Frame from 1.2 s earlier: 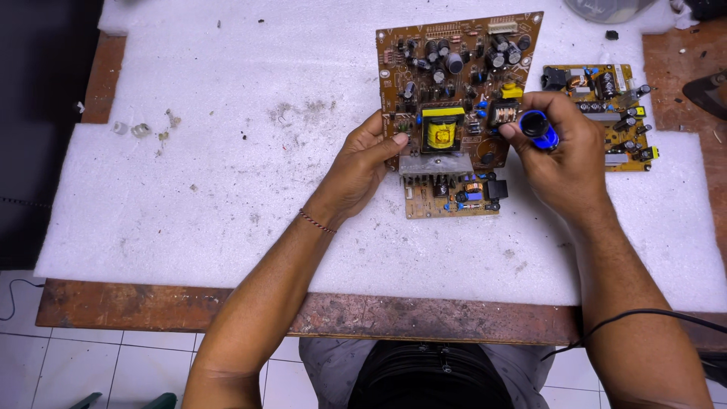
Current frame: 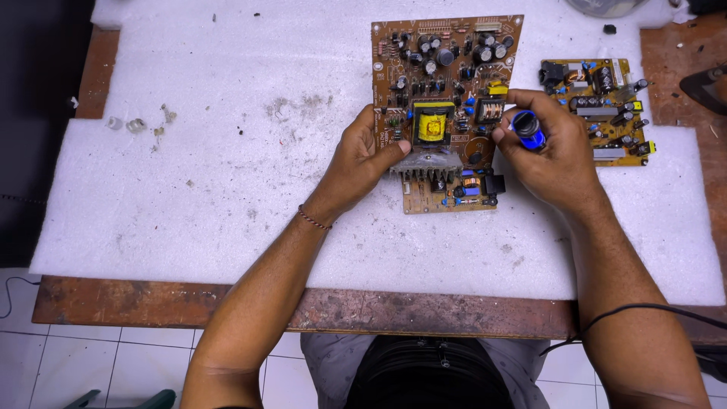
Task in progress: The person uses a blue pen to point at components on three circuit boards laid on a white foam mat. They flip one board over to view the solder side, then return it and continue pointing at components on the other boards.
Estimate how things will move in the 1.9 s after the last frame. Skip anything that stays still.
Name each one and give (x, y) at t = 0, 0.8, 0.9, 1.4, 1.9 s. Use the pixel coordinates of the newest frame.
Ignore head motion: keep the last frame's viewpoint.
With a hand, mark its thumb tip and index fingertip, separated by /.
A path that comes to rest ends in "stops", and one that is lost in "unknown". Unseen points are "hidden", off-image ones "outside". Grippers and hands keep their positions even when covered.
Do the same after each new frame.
blue pen: (528, 130) (514, 136) (517, 134) (516, 132) (512, 128)
left hand: (410, 143)/(408, 108) (420, 154)/(411, 113) (427, 162)/(408, 107) (416, 180)/(397, 113) (423, 175)/(407, 110)

